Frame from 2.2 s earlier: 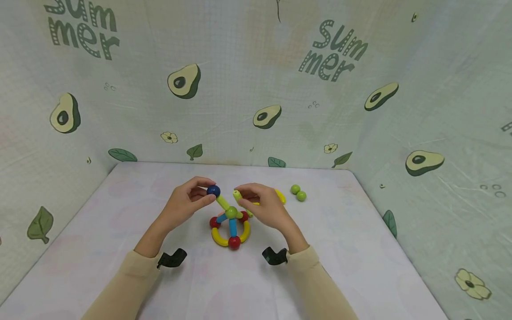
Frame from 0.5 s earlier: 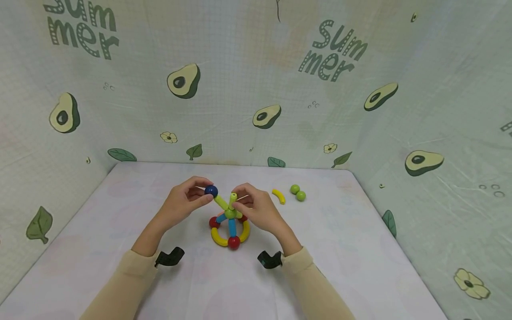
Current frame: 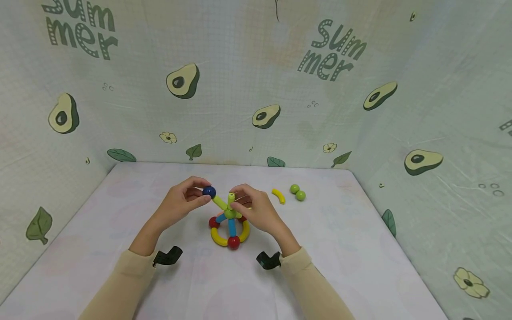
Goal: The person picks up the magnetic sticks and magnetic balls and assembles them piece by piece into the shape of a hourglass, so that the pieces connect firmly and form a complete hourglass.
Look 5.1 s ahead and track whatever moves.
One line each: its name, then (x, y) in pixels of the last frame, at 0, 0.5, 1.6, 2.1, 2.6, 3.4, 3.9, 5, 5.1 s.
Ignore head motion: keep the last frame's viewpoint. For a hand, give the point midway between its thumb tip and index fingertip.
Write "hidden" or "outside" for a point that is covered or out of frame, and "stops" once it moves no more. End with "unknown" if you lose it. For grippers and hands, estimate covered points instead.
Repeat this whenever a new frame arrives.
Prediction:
green magnetic ball: (301, 196) (301, 196) hidden (300, 195) (300, 195) (298, 199) (276, 192) (234, 189) (233, 190)
right hand: (230, 202) (236, 198) (277, 196) (298, 195) (299, 198) (298, 201) (275, 194) (232, 192) (231, 192)

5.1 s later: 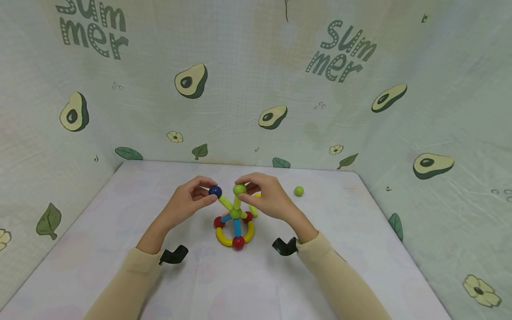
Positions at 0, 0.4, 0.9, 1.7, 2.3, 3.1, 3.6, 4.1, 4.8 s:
yellow curved magnetic stick: (265, 205) (265, 205) (265, 205) (265, 205) (265, 205) (264, 207) (264, 210) (260, 198) (253, 178)
right hand: (237, 192) (236, 192) (235, 192) (249, 193) (260, 202) (264, 209) (265, 211) (260, 200) (252, 180)

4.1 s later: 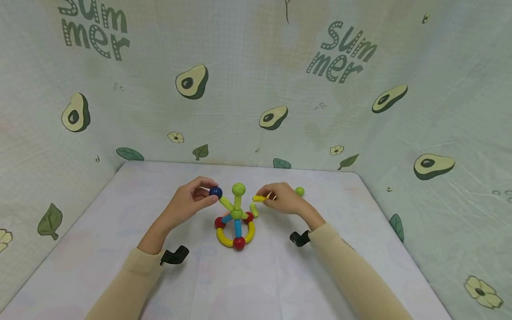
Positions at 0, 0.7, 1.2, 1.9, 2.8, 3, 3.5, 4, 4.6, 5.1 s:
green magnetic ball: (238, 189) (238, 189) (238, 189) (238, 189) (238, 189) (238, 189) (245, 189) (247, 190) stops
yellow curved magnetic stick: (261, 198) (253, 179) (250, 173) (244, 169) (240, 171) (240, 171) (242, 170) (238, 172) (236, 179) (234, 181)
right hand: (261, 201) (252, 180) (248, 172) (241, 169) (239, 172) (239, 172) (241, 171) (237, 173) (236, 181) (236, 182)

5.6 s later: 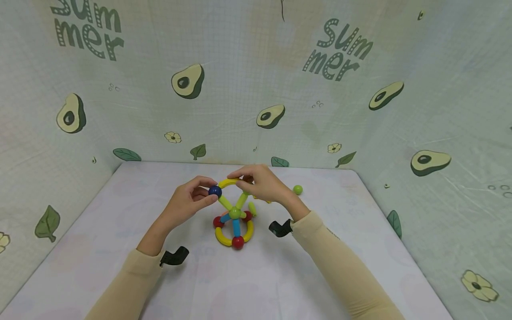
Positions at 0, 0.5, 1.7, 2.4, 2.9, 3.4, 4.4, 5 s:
green magnetic ball: (249, 187) (249, 186) (243, 184) (239, 183) (235, 183) stops
yellow curved magnetic stick: (230, 181) (231, 182) (225, 183) (222, 183) (219, 185) stops
right hand: (232, 183) (235, 186) (244, 186) (240, 189) (237, 191) (236, 192) (246, 190) (255, 200)

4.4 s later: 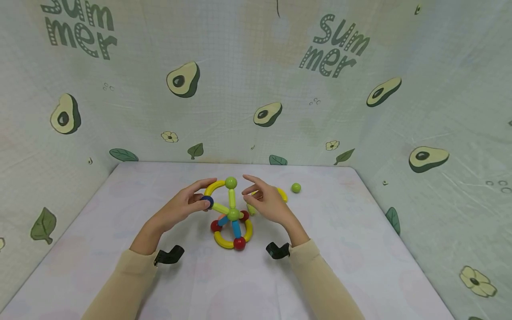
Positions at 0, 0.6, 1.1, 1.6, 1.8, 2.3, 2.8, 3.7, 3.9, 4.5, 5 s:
light green magnetic stick: (251, 209) (251, 209) (251, 209) (250, 209) (252, 211) (252, 213) (252, 213) (243, 194) (242, 193) (238, 195) (236, 195)
right hand: (243, 189) (252, 199) (249, 206) (249, 211) (251, 212) (251, 216) (251, 215) (242, 194) (241, 194) (238, 196) (236, 196)

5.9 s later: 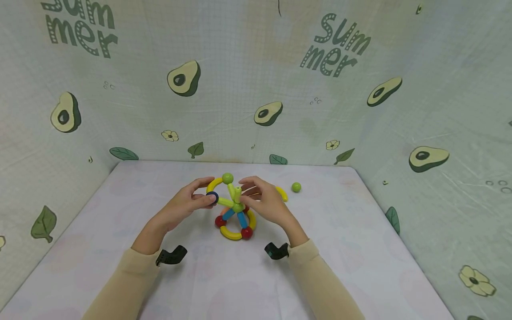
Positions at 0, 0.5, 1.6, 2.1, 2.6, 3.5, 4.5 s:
green magnetic ball: (296, 188) (296, 188) (295, 187) (295, 187) (279, 180) (241, 181) (235, 184)
right hand: (240, 193) (259, 186) (296, 187) (296, 188) (280, 182) (241, 183) (235, 187)

